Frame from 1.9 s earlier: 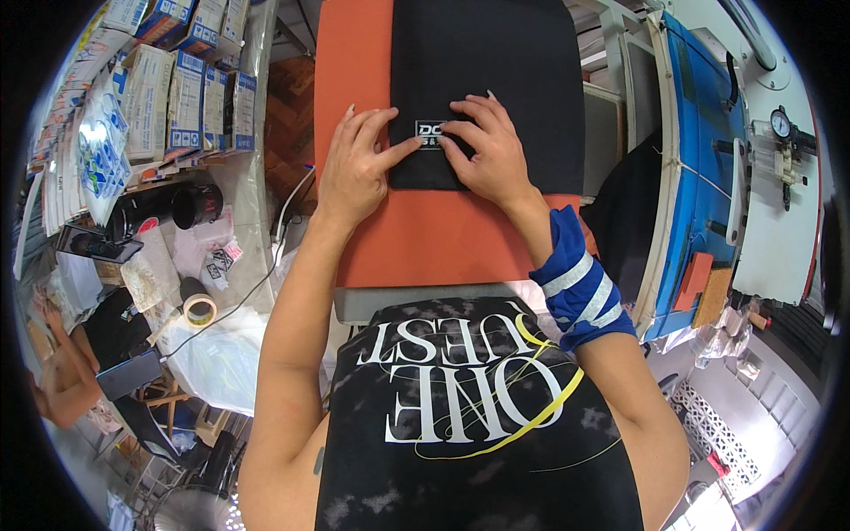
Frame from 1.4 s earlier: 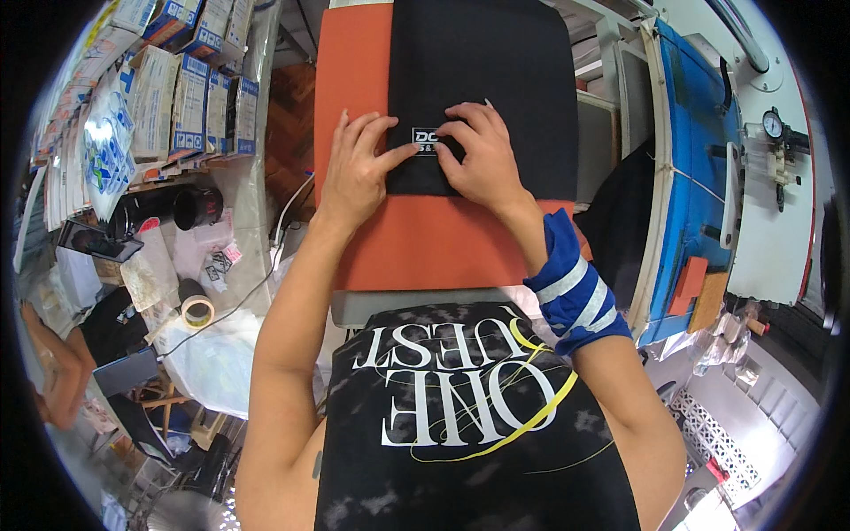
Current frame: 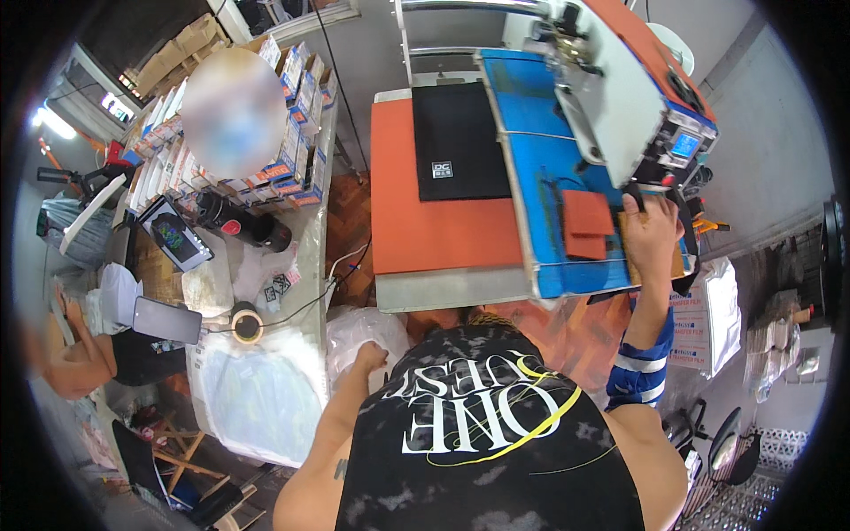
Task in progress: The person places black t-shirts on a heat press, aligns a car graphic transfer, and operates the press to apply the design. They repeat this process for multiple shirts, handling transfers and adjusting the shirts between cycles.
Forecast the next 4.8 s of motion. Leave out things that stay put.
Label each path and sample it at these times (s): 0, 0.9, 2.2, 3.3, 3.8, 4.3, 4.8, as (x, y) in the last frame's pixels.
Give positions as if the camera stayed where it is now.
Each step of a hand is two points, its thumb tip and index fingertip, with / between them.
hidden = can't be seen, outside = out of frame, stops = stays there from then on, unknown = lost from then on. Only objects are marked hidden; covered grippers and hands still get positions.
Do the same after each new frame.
black t-shirt with green cars print: (572, 190) (572, 190) (690, 403) outside outside stops
blue and white heat press swing head: (591, 153) (466, 166) stops
left hand: (387, 353)/(385, 356) (406, 380)/(407, 378) (607, 394)/(599, 390) (645, 481)/(643, 500) (606, 491)/(604, 490) (642, 523)/(639, 509) (644, 512)/(644, 503)
right hand: (625, 201)/(640, 193) (606, 173)/(610, 169) (727, 391)/(723, 397) (577, 509)/(571, 515) (554, 378)/(549, 371) (623, 463)/(633, 440) (595, 527)/(595, 497)

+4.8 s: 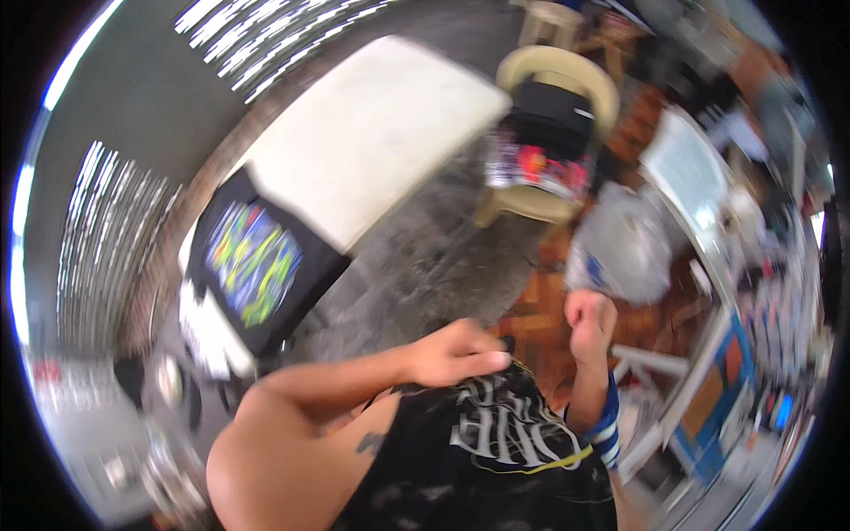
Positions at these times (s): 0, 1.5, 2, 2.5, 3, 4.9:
blue and white heat press swing head: (737, 398) (737, 398) (737, 398) (737, 398) (741, 407) outside
left hand: (503, 362)/(468, 365) (483, 343)/(459, 362) (558, 365)/(532, 375) (533, 336)/(528, 332) (569, 300)/(561, 301) (774, 403)/(776, 403)
right hand: (597, 298)/(575, 325) (532, 333)/(528, 363) (557, 354)/(542, 363) (747, 374)/(750, 378) (756, 371)/(754, 388) (695, 460)/(695, 467)

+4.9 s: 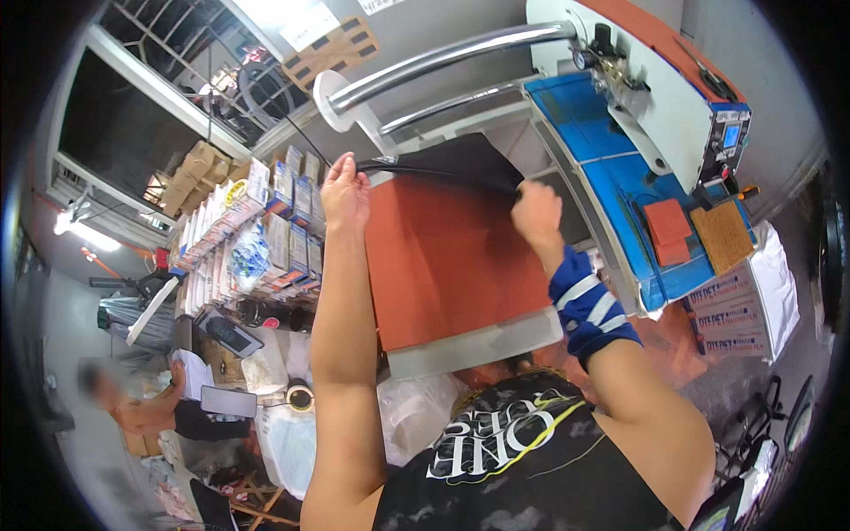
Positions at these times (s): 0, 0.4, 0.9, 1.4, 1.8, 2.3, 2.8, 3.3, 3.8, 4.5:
black t-shirt with small chest print: (452, 162) (438, 280) (448, 273) (463, 265) (471, 298) (447, 392) (510, 419) (407, 428) (425, 390) (455, 248)
left hand: (353, 166)/(348, 162) (327, 363)/(329, 363) (409, 324)/(404, 313) (373, 250)/(379, 265) (428, 281)/(417, 248) (363, 396)/(345, 372) (437, 405)/(430, 389) (333, 452)/(316, 445) (297, 402)/(296, 401) (339, 187)/(337, 191)
right hand: (520, 200)/(521, 184) (596, 311)/(576, 307) (422, 277)/(425, 234) (436, 274)/(443, 246) (423, 206)/(435, 209) (535, 395)/(554, 346) (562, 439)/(578, 426) (634, 350)/(623, 347) (641, 312)/(631, 300) (524, 116)/(526, 114)

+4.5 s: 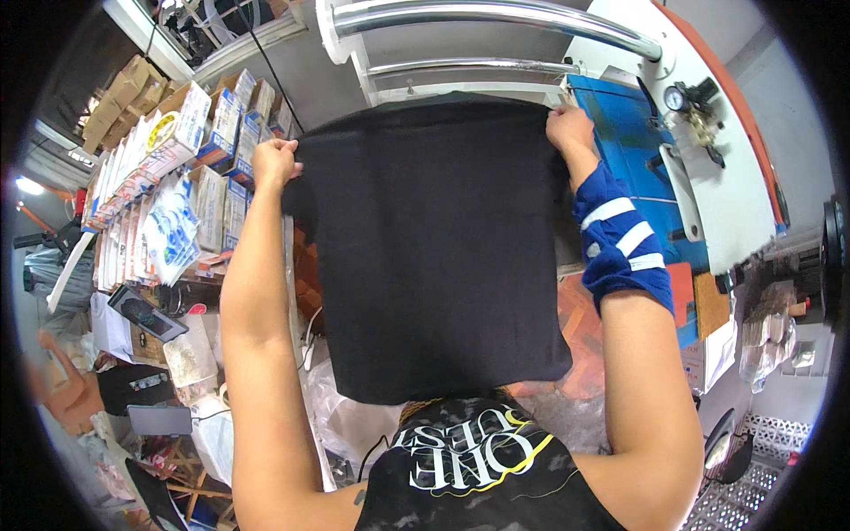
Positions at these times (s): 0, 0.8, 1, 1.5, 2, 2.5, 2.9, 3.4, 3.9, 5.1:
black t-shirt with small chest print: (436, 246) (436, 257) (433, 262) (435, 266) (430, 265) (435, 270) (441, 281) (435, 281) (435, 249) (430, 240)
left hand: (297, 140)/(293, 145) (394, 209)/(381, 180) (345, 316)/(329, 298) (337, 352)/(342, 352) (342, 354)/(343, 351) (337, 349)/(343, 344) (327, 357)/(333, 351) (336, 358)/(342, 354) (341, 181)/(324, 173) (328, 153)/(322, 148)
right hand: (553, 113)/(553, 111) (475, 195)/(490, 165) (541, 286)/(555, 271) (564, 306)/(569, 308) (472, 216)/(466, 200) (541, 212)/(540, 202) (567, 317)/(557, 318) (577, 316)/(567, 319) (525, 161)/(535, 158) (499, 126)/(505, 121)

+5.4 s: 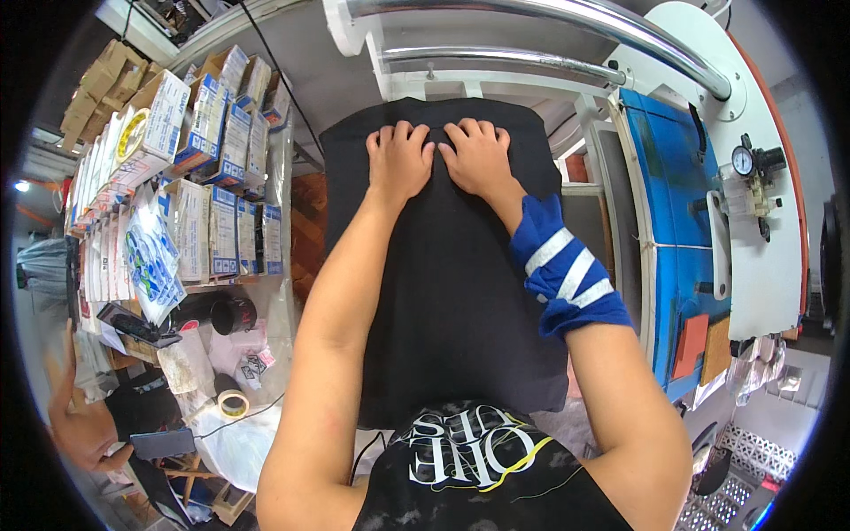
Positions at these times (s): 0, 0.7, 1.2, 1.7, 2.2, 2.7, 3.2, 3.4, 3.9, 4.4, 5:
black t-shirt with small chest print: (454, 252) (450, 253) (452, 256) (471, 245) (461, 244) (444, 242) (443, 262) stops
green cars transfer sheet: (239, 449) (239, 449) (239, 449) (239, 449) (265, 469) (262, 465) outside (370, 477) (419, 311) (447, 316) (451, 291)
left hand: (429, 145)/(423, 130) (330, 133)/(323, 135) (416, 165)/(408, 134) (330, 420)/(310, 412) (288, 435)/(279, 437) (252, 479)/(249, 477) (380, 529)/(379, 508) (266, 457)/(242, 422) (350, 369)/(353, 354) (368, 363)/(374, 360) (375, 349)/(361, 330)
right hand: (442, 147)/(447, 128) (539, 116)/(548, 117) (477, 155)/(494, 131) (565, 293)/(586, 264) (476, 300)/(479, 267) (466, 306)/(469, 273) (423, 385)/(411, 382) (555, 294)/(490, 332) (538, 359)/(535, 349) (523, 374)/(528, 364) (518, 349)/(532, 323)

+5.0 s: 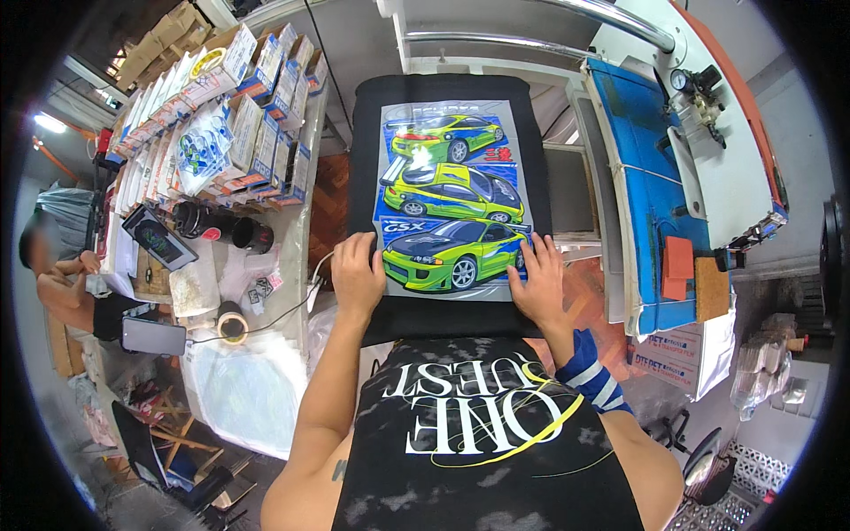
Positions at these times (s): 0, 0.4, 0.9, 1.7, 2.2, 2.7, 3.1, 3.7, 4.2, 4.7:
left hand: (380, 254)/(370, 235) (394, 253)/(392, 228) (387, 258)/(388, 232) (381, 237)/(380, 219) (387, 207)/(387, 188) (387, 206)/(388, 188) (380, 180)/(379, 175) (343, 113)/(341, 117) (340, 120)/(342, 108) (348, 177)/(361, 185)
right hand: (513, 269)/(525, 242) (511, 261)/(524, 235) (511, 270)/(522, 241) (523, 230)/(530, 209) (516, 215)/(521, 192) (516, 213)/(521, 190) (530, 179)/(533, 174) (549, 106)/(544, 111) (561, 103)/(558, 108) (552, 177)/(553, 189)

